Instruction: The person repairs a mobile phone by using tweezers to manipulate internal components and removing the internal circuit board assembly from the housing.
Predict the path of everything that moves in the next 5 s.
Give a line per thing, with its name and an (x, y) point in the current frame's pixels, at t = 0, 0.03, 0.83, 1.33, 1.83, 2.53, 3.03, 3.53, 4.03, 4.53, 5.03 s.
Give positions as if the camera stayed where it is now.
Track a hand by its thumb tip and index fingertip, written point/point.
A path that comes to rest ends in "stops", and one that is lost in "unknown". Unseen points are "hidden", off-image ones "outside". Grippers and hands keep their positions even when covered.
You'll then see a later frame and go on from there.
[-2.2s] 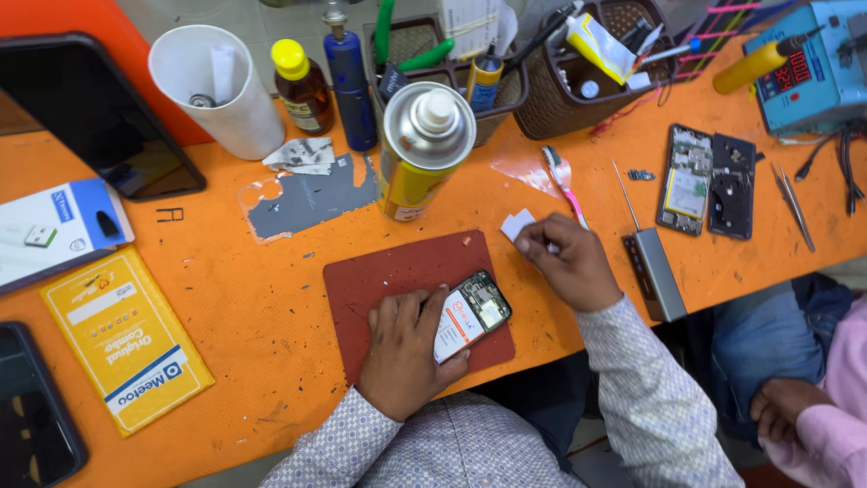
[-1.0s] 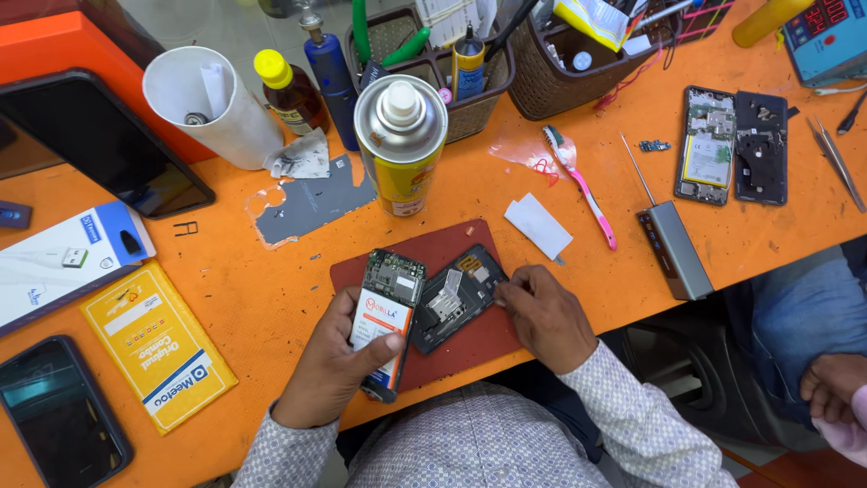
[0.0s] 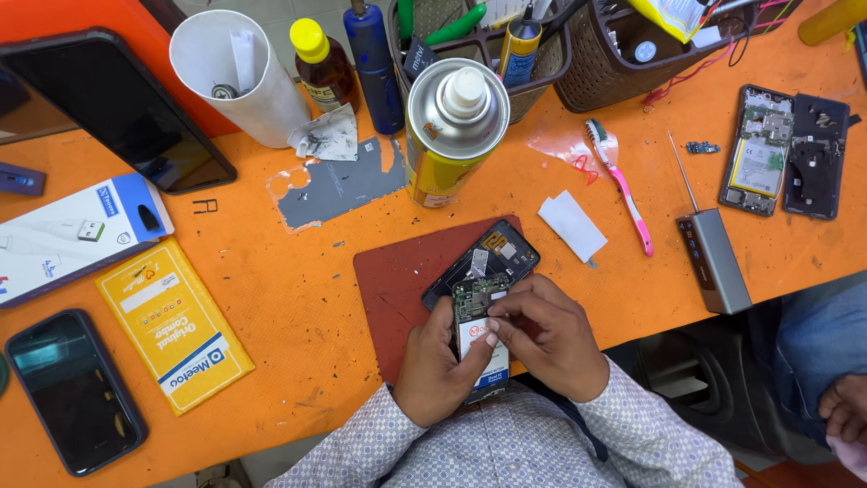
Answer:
opened phone with white battery and green circuit board: (481, 338) (480, 338) (482, 339) (481, 339) (486, 341) (444, 275) (443, 278) (439, 290) (425, 287) stops
metal tweezers: outside outside outside outside outside outside outside outside (605, 332) (611, 361) (573, 371)
left hand: (493, 336)/(475, 321) (493, 335)/(474, 321) (494, 340)/(473, 327) (493, 340)/(472, 326) (496, 340)/(483, 322) (444, 284)/(447, 247) (456, 298)/(462, 282) (445, 313)/(461, 247) (446, 296)/(457, 250) (451, 299)/(459, 251) (453, 300)/(463, 255)
right hand: (496, 325)/(499, 312) (493, 325)/(496, 312) (492, 333)/(487, 319) (489, 336)/(482, 317) (515, 303)/(510, 282) (508, 320)/(496, 292) outside (850, 293)/(855, 285) (577, 337)/(576, 329) (564, 345)/(562, 336) (527, 350)/(533, 337)

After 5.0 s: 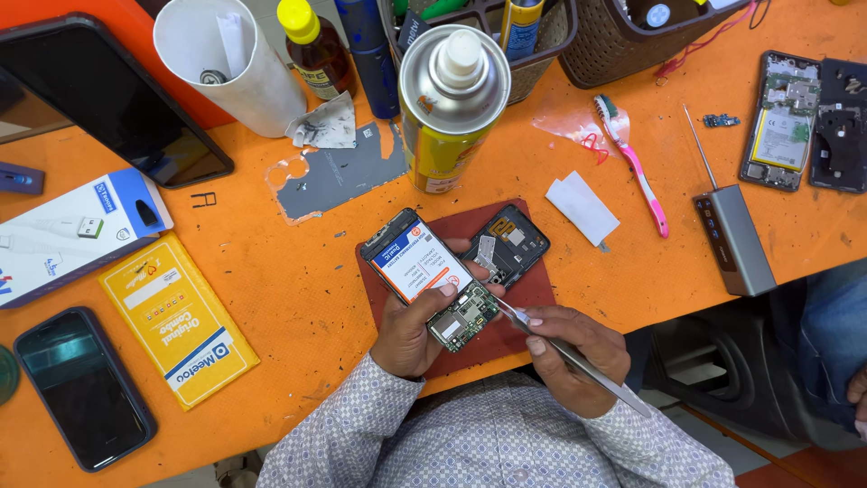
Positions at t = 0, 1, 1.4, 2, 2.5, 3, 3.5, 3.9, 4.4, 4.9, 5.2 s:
opened phone with white battery and green circuit board: (428, 281) (431, 281) (429, 279) (427, 279) (430, 280) (428, 281) (432, 281) (426, 275) (425, 280) (498, 294) (462, 334)
metal tweezers: (574, 358) (554, 355) (560, 365) (543, 370) (554, 369) (558, 369) (542, 366) (574, 352) (576, 307) (600, 237) (627, 267)
left hand: (452, 289)/(462, 243) (453, 289)/(463, 248) (452, 288)/(463, 247) (452, 286)/(460, 243) (453, 288)/(463, 247) (453, 288)/(468, 239) (450, 294)/(466, 250) (445, 283)/(457, 238) (443, 290)/(441, 229) (387, 282)/(494, 270) (430, 267)/(518, 283)
right hand: (529, 338)/(535, 324) (524, 333)/(533, 319) (524, 347)/(532, 334) (508, 348)/(519, 336) (521, 346)/(532, 338) (520, 344)/(530, 331) (505, 345)/(515, 331) (553, 339)/(546, 314) (548, 308)/(530, 304) (566, 256)/(557, 253) (623, 241)/(597, 255)

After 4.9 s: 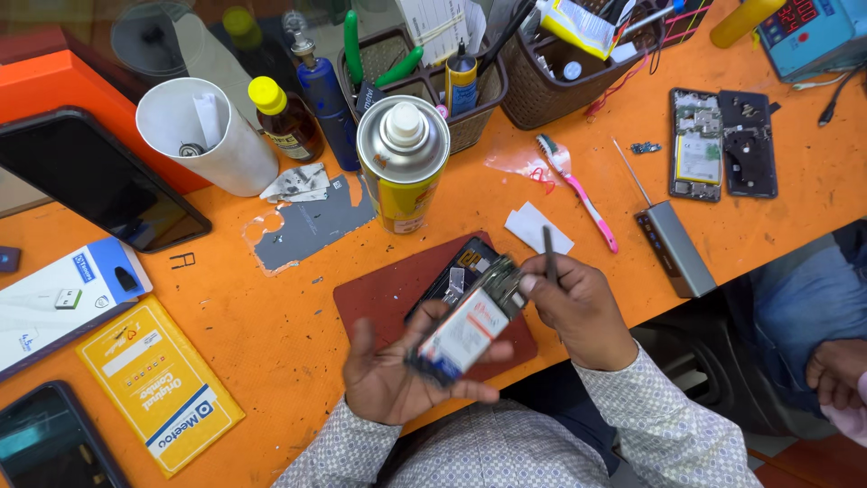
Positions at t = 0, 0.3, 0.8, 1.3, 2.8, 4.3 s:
opened phone with white battery and green circuit board: (469, 323) (440, 364) (440, 370) (447, 379) (438, 382) (438, 372)
metal tweezers: (550, 260) (575, 284) (482, 333) (462, 357) (573, 357) (603, 269)
left hand: (363, 321)/(462, 300) (405, 304)/(487, 310) (417, 311)/(480, 354) (428, 322)/(483, 366) (414, 310)/(494, 338) (404, 301)/(490, 317)
right hand: (528, 281)/(521, 279) (573, 262)/(554, 277) (488, 330)/(474, 303) (488, 349)/(477, 314) (533, 356)/(523, 339) (569, 277)/(604, 308)

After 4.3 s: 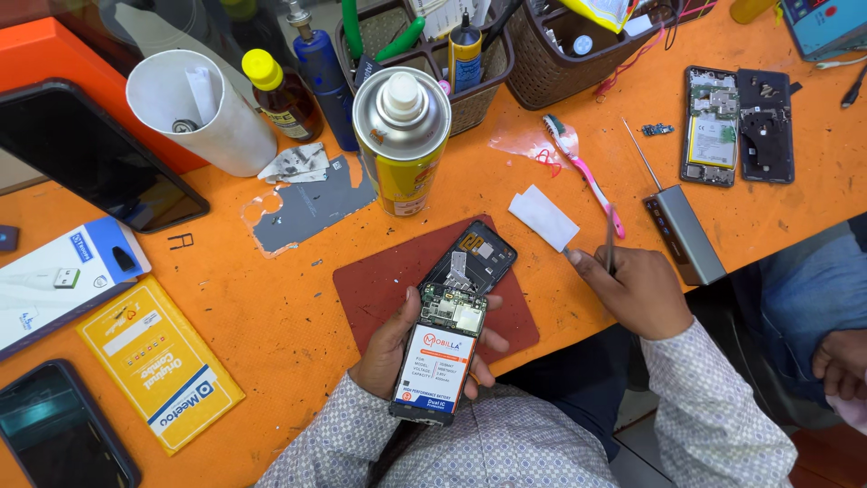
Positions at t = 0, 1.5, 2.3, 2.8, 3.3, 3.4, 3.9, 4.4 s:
metal tweezers: (610, 251) (464, 361) (582, 294) (598, 295) (593, 303) (577, 339) (554, 268) (562, 238)
left hand: (404, 282)/(492, 299) (402, 285)/(479, 285) (406, 284)/(486, 292) (404, 286)/(490, 311) (408, 293)/(487, 319) (415, 295)/(486, 327) (421, 295)/(492, 324) (418, 293)/(498, 324)
right hand: (574, 260)/(610, 291) (450, 348)/(444, 312) (540, 296)/(540, 288) (533, 309)/(530, 296) (518, 312)/(520, 299) (506, 324)/(509, 316) (499, 306)/(503, 299) (537, 275)/(526, 280)

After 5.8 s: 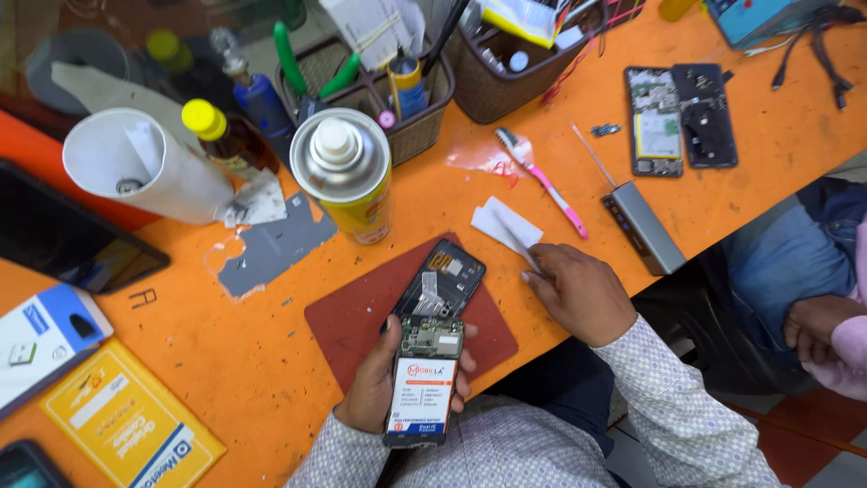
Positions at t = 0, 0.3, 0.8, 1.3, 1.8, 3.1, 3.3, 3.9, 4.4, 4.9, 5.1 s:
metal tweezers: (518, 244) (504, 256) stops
white-handled craft knife: hidden hidden hidden hidden hidden (541, 233) (522, 292) (515, 320) (513, 317) stops
left hand: (386, 313)/(468, 329) (386, 308)/(468, 321) (386, 306)/(469, 318) (388, 303)/(471, 316) (378, 302)/(463, 312) (380, 305)/(464, 318) (382, 311)/(465, 323) (385, 318)/(468, 328) (389, 320)/(464, 345) stops
right hand: (525, 276)/(534, 253) (544, 192)/(546, 184) (484, 58)/(498, 32) (504, 55)/(497, 45) (494, 70)/(510, 60) (560, 267)/(545, 233) (533, 322)/(507, 305) (513, 324)/(495, 317) (463, 331)/(462, 311) (458, 334)/(457, 314) (460, 338)/(458, 318)

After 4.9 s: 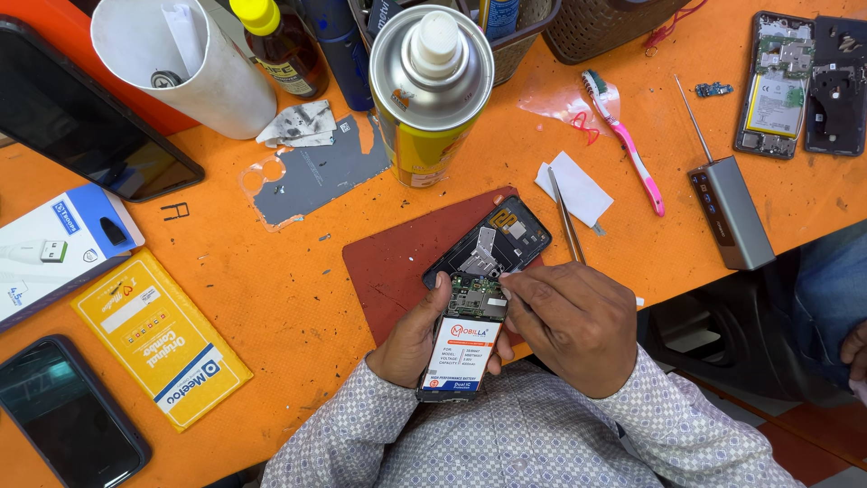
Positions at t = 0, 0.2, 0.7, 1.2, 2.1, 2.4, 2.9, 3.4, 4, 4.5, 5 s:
opened phone with white battery and green circuit board: (463, 336) (463, 338) (463, 337) (463, 339) (470, 346) (468, 346) (462, 351) (467, 349) (467, 346) (494, 390) (489, 396)
white-handled craft knife: (572, 287) (570, 290) (572, 296) (574, 300) (553, 281) (554, 283) (552, 297) (560, 304) (568, 322) (588, 407) (584, 378)
left hand: (438, 271)/(507, 312) (439, 269)/(509, 311) (438, 274)/(505, 314) (443, 277)/(505, 311) (454, 286)/(516, 321) (456, 283)/(513, 326) (460, 289)/(513, 324) (452, 283)/(516, 324) (450, 300)/(522, 301) (469, 441)/(537, 354) (465, 451)/(536, 366)
right hand: (509, 298)/(512, 276) (510, 302)/(514, 281) (508, 302)/(509, 278) (507, 311)/(504, 275) (528, 299)/(518, 290) (527, 297)/(516, 286) (521, 315)/(515, 294) (523, 309)/(517, 297) (530, 332)/(525, 314) (538, 411)/(544, 394) (532, 417)/(540, 401)

